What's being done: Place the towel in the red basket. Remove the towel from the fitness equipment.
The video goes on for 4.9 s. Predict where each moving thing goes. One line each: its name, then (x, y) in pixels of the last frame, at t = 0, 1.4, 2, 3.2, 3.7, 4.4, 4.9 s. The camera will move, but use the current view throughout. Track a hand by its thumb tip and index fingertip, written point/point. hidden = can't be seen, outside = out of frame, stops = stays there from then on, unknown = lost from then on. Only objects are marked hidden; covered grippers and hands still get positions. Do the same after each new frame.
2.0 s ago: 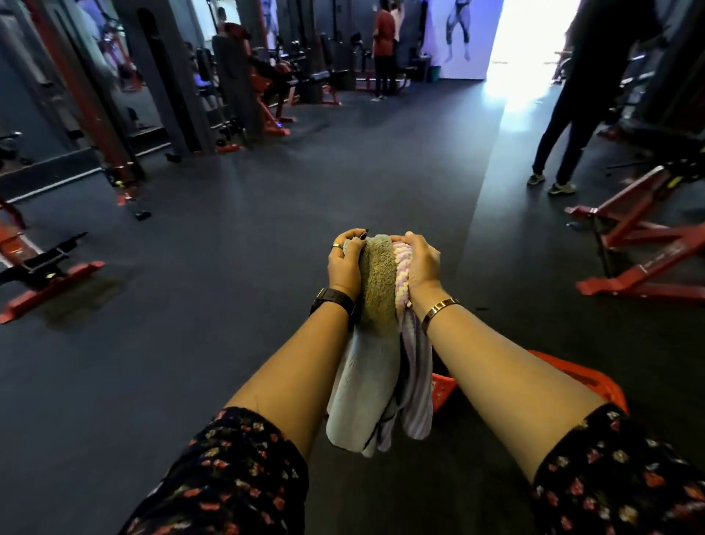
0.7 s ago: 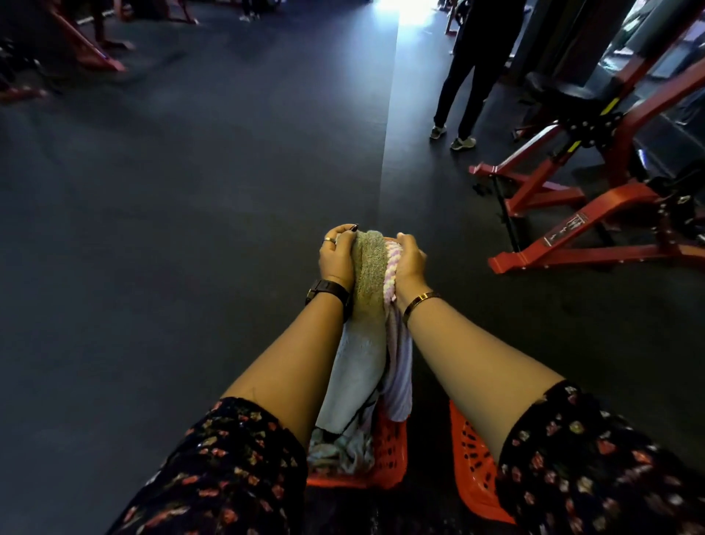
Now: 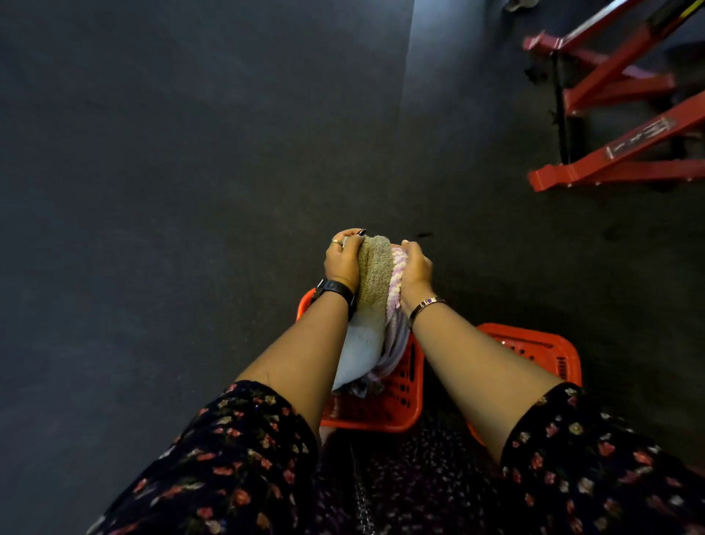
bundle of grey-green and pink striped towels: (372, 312) (367, 381) (367, 381) (367, 381) hidden hidden hidden
left hand: (361, 239)/(365, 236) (355, 271)/(357, 275) (510, 118)/(498, 117) outside unknown
right hand: (396, 249)/(386, 251) (403, 285)/(401, 280) (617, 172)/(608, 150) outside unknown

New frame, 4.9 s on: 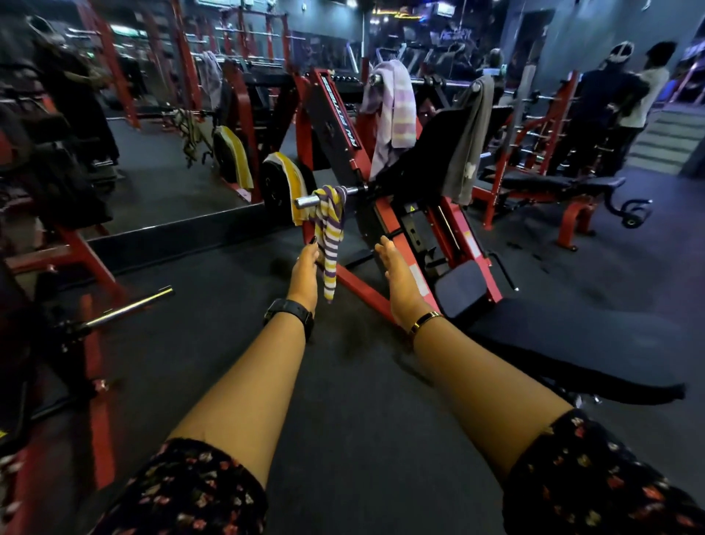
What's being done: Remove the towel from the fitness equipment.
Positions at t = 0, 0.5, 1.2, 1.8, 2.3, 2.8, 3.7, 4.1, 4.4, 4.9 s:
purple, yellow and white striped towel: (328, 234) (328, 234) (328, 234) (328, 234) (323, 234) (322, 237) (302, 207) (281, 206) (251, 209) (213, 207)
left hand: (314, 246)/(320, 245) (298, 186)/(301, 189) (321, 152)/(329, 153) (313, 162)/(313, 164) (312, 170)/(313, 186) (311, 175)/(314, 188) (292, 141)/(296, 151) (270, 140)/(271, 144) (239, 142)/(239, 146) (202, 147)/(203, 151)
right hand: (387, 245)/(381, 239) (344, 186)/(338, 184) (340, 157)/(331, 165) (323, 164)/(322, 166) (316, 189)/(312, 181) (316, 187)/(314, 184) (297, 144)/(296, 145) (271, 135)/(269, 140) (236, 135)/(234, 142) (206, 140)/(200, 142)

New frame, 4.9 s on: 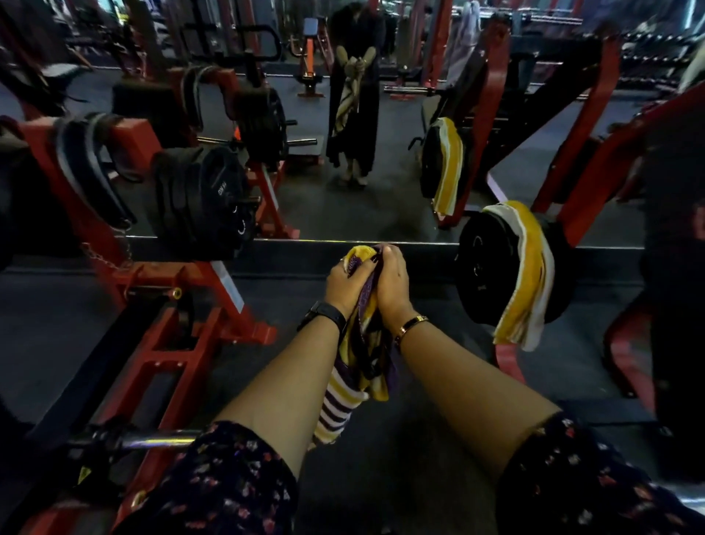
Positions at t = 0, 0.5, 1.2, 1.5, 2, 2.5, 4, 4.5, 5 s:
purple, yellow and white striped towel: (358, 344) (394, 290) (460, 267) (485, 255) (481, 253) (476, 259) (521, 246) (562, 307) (533, 454)
yellow towel with white edges: (528, 270) (528, 270) (528, 270) (528, 270) (523, 259) (524, 261) (538, 252) (558, 332) (480, 496)
left hand: (372, 260)/(372, 263) (416, 197)/(417, 205) (498, 177)/(499, 182) (507, 180)/(503, 189) (506, 183)/(495, 192) (505, 187)/(498, 195) (580, 151)/(583, 173) (641, 198)/(636, 221) (652, 359)/(623, 383)
right hand: (386, 248)/(369, 253) (423, 190)/(411, 192) (505, 168)/(497, 174) (525, 188)/(523, 189) (512, 208)/(530, 199) (517, 202)/(525, 206) (608, 167)/(589, 169) (671, 231)/(639, 228) (670, 460)/(607, 417)

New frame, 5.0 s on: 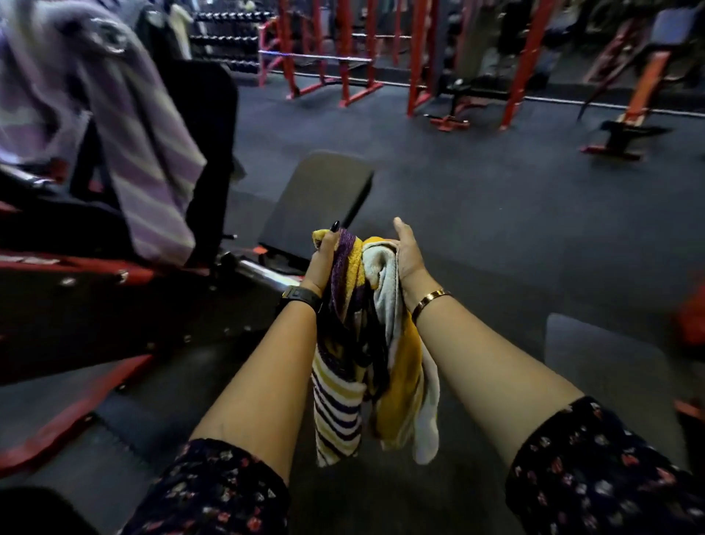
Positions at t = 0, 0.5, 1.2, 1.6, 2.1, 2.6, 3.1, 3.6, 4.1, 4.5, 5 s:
purple, yellow and white striped towel: (342, 344) (456, 310) (518, 237) (558, 203) (550, 171) (551, 134) (620, 117) (681, 109) outside outside outside
yellow towel with white edges: (399, 347) (505, 329) (558, 264) (597, 217) (583, 185) (574, 150) (642, 133) (700, 131) outside outside outside
left hand: (350, 229)/(358, 248) (497, 198)/(496, 223) (564, 152)/(566, 173) (601, 121)/(590, 146) (592, 101)/(582, 127) (594, 81)/(587, 101) (665, 75)/(657, 86) outside outside outside outside
right hand: (398, 218)/(383, 251) (525, 208)/(520, 222) (597, 162)/(591, 171) (621, 136)/(622, 142) (606, 116)/(606, 121) (608, 103)/(605, 109) (682, 93)/(678, 97) outside outside outside outside

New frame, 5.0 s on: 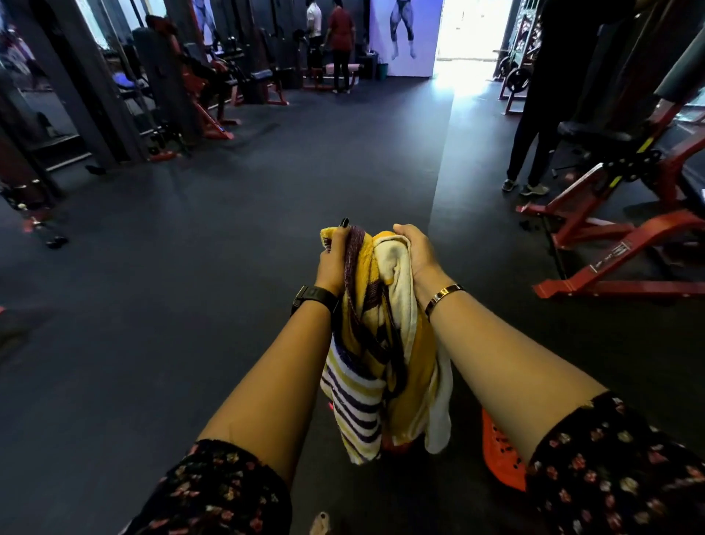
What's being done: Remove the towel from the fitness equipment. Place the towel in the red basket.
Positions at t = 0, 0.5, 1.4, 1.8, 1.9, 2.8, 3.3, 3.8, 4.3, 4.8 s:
purple, yellow and white striped towel: (357, 342) (344, 239) (377, 233) (371, 273) (373, 274) (372, 354) (373, 359) (366, 364) stops
yellow towel with white edges: (411, 340) (380, 239) (404, 230) (396, 274) (396, 276) (393, 358) (395, 365) (399, 375) stops
left hand: (350, 221)/(364, 249) (356, 177)/(366, 201) (375, 199)/(382, 213) (373, 244)/(379, 257) (373, 249)/(379, 263) (371, 324)/(373, 342) (377, 330)/(373, 334) (377, 282)/(381, 286) (393, 208)/(397, 211) (408, 184)/(416, 188)
right hand: (391, 227)/(396, 240) (391, 186)/(394, 195) (406, 205)/(406, 206) (402, 255)/(401, 253) (403, 259)/(401, 258) (396, 334)/(392, 331) (400, 339)/(395, 339) (414, 295)/(413, 293) (453, 229)/(456, 226) (483, 205)/(491, 206)

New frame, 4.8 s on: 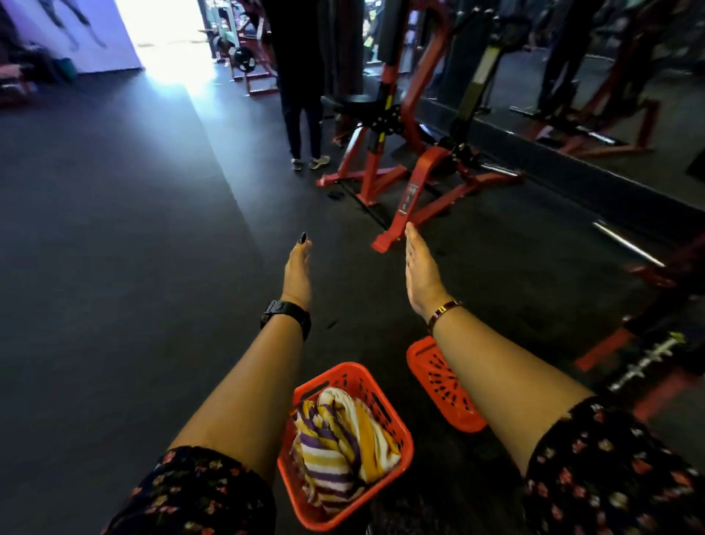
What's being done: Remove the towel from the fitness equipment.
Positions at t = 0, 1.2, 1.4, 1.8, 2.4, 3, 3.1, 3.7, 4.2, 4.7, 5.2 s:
left hand: (305, 244)/(310, 239) outside unknown

